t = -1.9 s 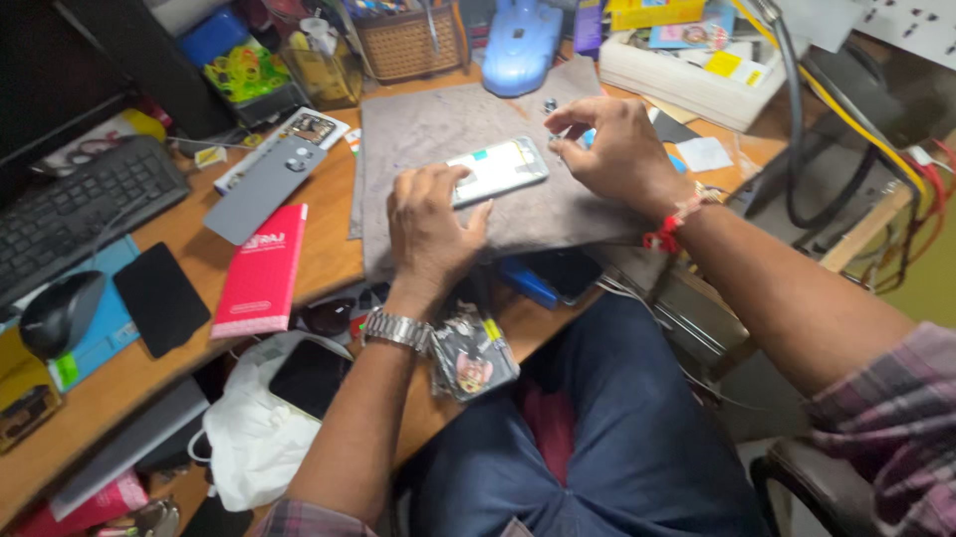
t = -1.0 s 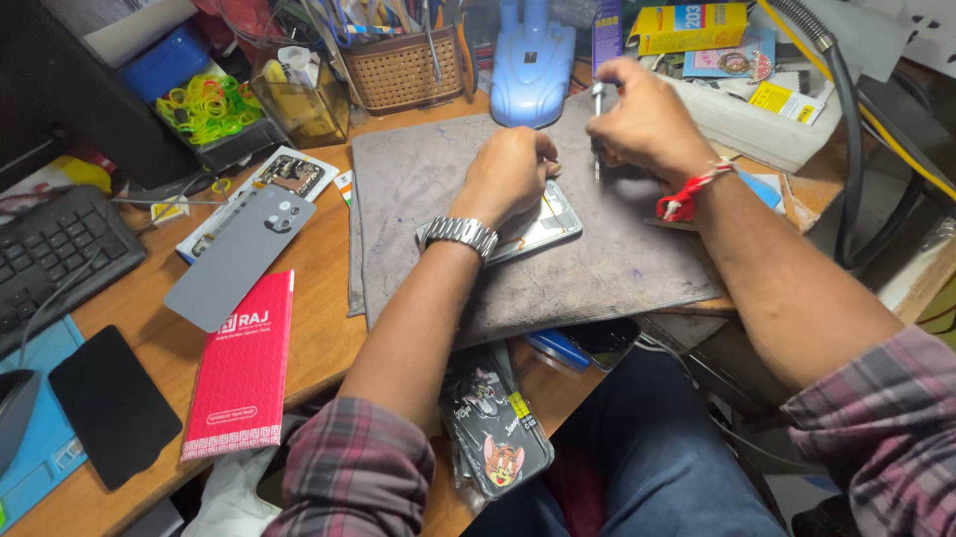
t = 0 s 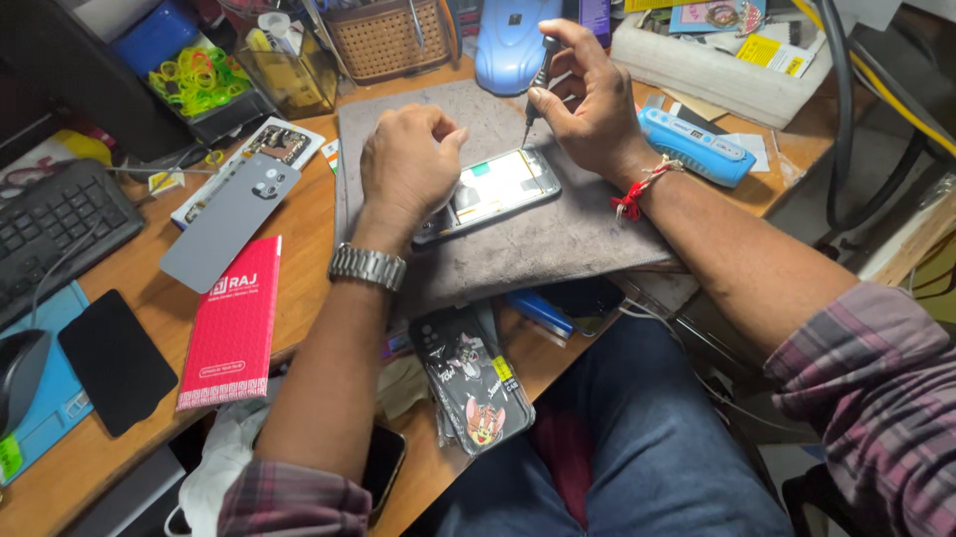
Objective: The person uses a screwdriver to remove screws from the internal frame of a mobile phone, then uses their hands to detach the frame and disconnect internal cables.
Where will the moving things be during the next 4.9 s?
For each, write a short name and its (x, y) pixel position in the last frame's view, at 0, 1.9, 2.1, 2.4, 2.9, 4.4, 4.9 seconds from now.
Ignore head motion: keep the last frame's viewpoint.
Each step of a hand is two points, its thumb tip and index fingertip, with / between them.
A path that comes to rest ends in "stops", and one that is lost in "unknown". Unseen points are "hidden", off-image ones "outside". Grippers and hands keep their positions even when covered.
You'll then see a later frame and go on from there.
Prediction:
black precision screwdriver: (538, 90) (537, 89) (542, 98) (523, 84) (519, 95) (537, 86) (574, 55)
right hand: (535, 93)/(547, 24) (540, 96)/(541, 27) (529, 96)/(532, 35) (515, 85)/(515, 21) (505, 76)/(507, 32) (536, 64)/(526, 25) (579, 23)/outside

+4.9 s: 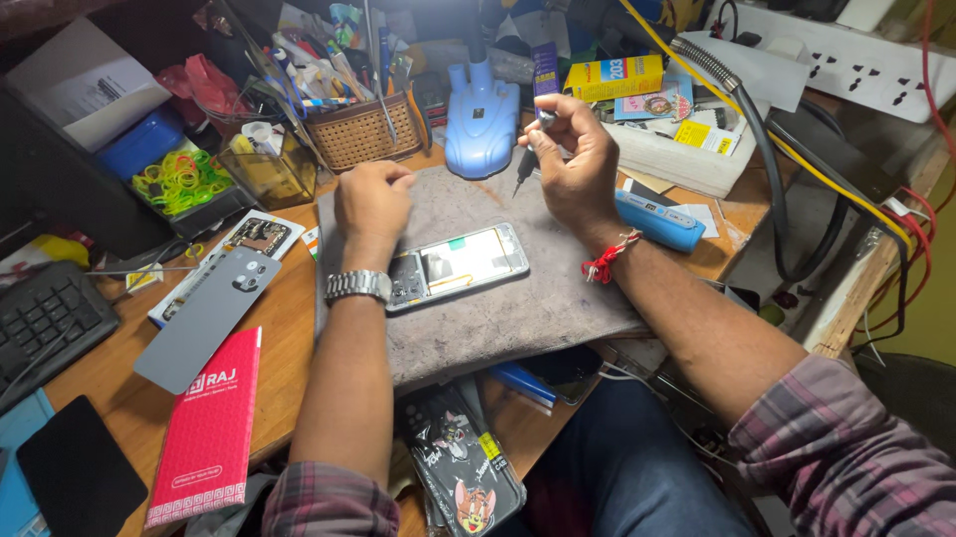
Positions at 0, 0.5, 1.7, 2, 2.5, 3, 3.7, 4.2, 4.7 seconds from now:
black precision screwdriver: (530, 155) (511, 184) (498, 192) (499, 193) (506, 187) stops
left hand: (415, 179)/(412, 177) (428, 190)/(429, 182) (501, 230)/(497, 214) (504, 230)/(501, 220) (501, 233)/(501, 221) (493, 236)/(502, 215) (447, 197)/(458, 184) (489, 235)/(494, 218) (433, 187)/(426, 190)
right hand: (532, 130)/(535, 104) (506, 159)/(503, 136) (485, 177)/(473, 147) (490, 169)/(475, 146) (495, 169)/(485, 144) (493, 170)/(486, 148) (498, 163)/(487, 139) (497, 171)/(491, 136) (506, 157)/(504, 129)

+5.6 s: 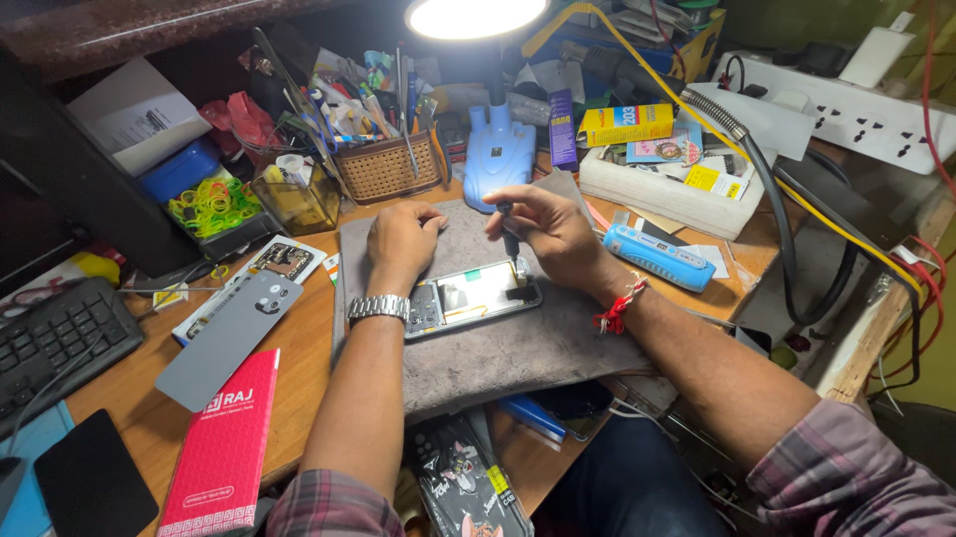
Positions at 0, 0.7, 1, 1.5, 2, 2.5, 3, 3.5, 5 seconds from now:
black precision screwdriver: (509, 242) (512, 241) (514, 239) (517, 235) (517, 238) (520, 240) (539, 216) (529, 233) (528, 237)
left hand: (441, 220)/(438, 217) (447, 225)/(448, 218) (434, 214)/(435, 201) (439, 242)/(445, 231) (478, 253)/(479, 234) (512, 293)/(513, 269) (488, 245)/(482, 243) (434, 219)/(432, 214) (510, 279)/(518, 261)
right hand: (505, 226)/(487, 201) (496, 226)/(492, 203) (501, 223)/(494, 200) (511, 212)/(500, 194) (508, 221)/(501, 189) (507, 226)/(499, 191) (534, 189)/(532, 166) (520, 206)/(516, 186) (517, 219)/(504, 197)

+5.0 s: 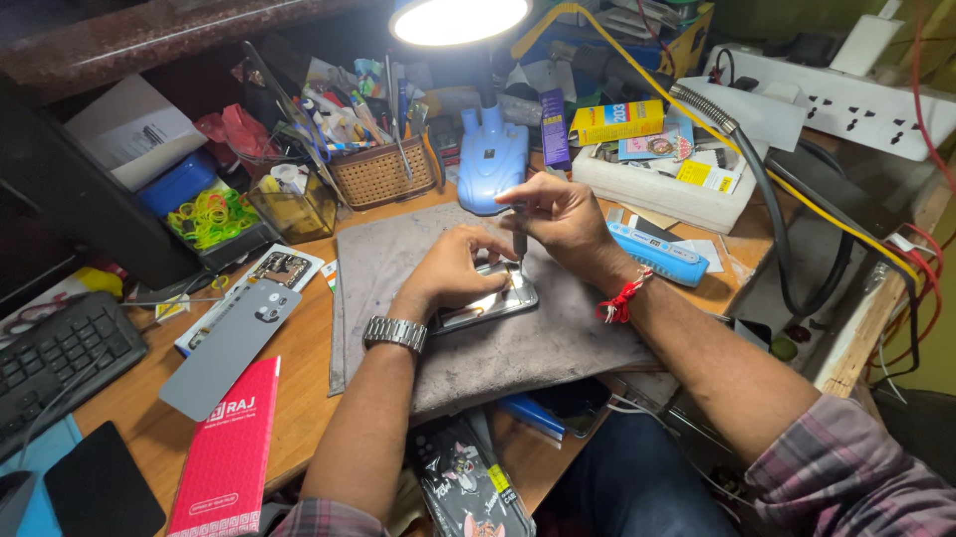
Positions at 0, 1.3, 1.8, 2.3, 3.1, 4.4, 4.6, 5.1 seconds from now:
left hand: (505, 279)/(512, 261) (514, 284)/(515, 273) (434, 216)/(429, 221) (430, 219)/(425, 221) (447, 218)/(448, 209) (497, 274)/(503, 260) stops
right hand: (508, 219)/(495, 198) (515, 210)/(507, 177) (512, 214)/(505, 195) (510, 220)/(500, 203) (510, 237)/(492, 222) (513, 234)/(494, 214) stops

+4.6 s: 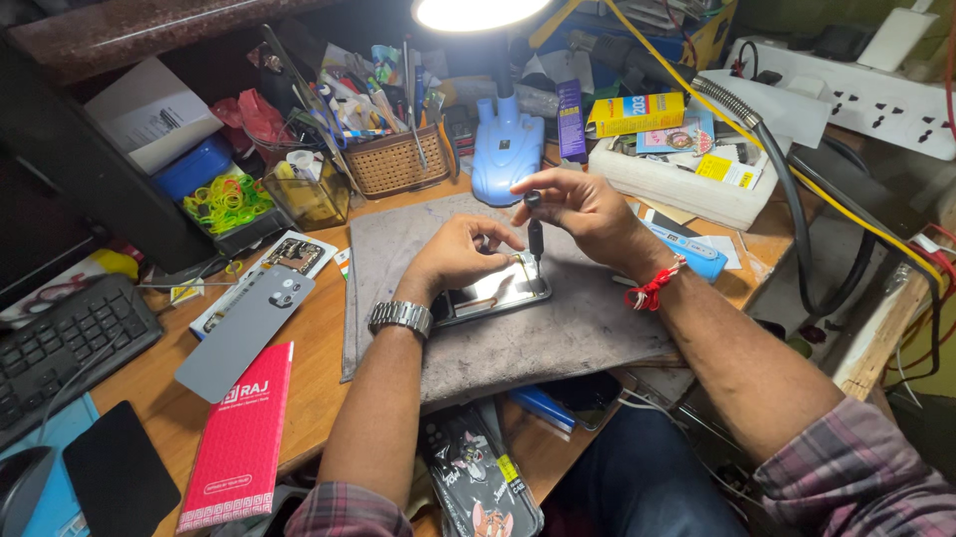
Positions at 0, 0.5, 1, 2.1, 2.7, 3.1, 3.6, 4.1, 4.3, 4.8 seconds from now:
black precision screwdriver: (535, 234) (533, 240) (535, 225) (529, 255) (525, 263) (530, 253) stops
left hand: (510, 265)/(516, 252) (508, 269)/(517, 256) (523, 280)/(523, 260) (425, 207)/(421, 208) (450, 206)/(448, 205) (437, 198)/(435, 197) (504, 275)/(503, 245) (509, 281)/(505, 252) stops
right hand: (531, 218)/(515, 196) (524, 227)/(511, 199) (535, 204)/(522, 175) (523, 236)/(508, 221) (526, 251)/(503, 243) (525, 244)/(505, 221) (526, 238)/(506, 224) (531, 232)/(511, 211) (533, 243)/(515, 223) (532, 238)/(509, 219)

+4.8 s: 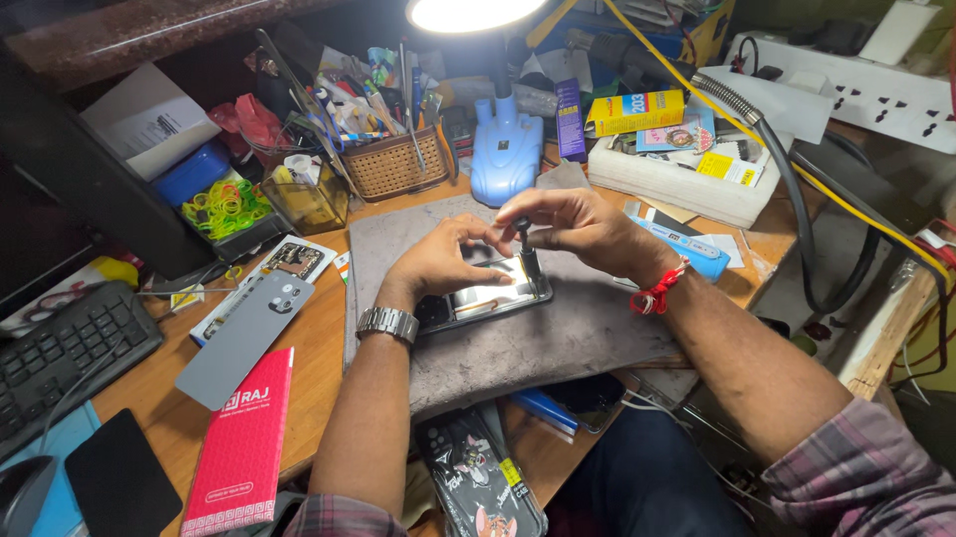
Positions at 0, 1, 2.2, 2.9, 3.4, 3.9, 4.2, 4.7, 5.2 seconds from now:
black precision screwdriver: (529, 260) (541, 241) (544, 260) (538, 252) (535, 254) (535, 252) (535, 251) (533, 253) (540, 207)
left hand: (508, 286)/(503, 257) (443, 205)/(439, 209) (447, 209)/(446, 206) (473, 224)/(460, 213) (483, 231)/(470, 217) (487, 246)/(478, 229) (492, 252)/(485, 233) (504, 264)/(497, 246) (524, 267)/(518, 262)
right hand: (530, 242)/(507, 223) (538, 212)/(523, 195) (537, 265)/(518, 242) (530, 236)/(513, 220) (536, 243)/(513, 227) (534, 235)/(509, 218) (533, 236)/(509, 218) (531, 236)/(508, 215) (550, 181)/(540, 159)

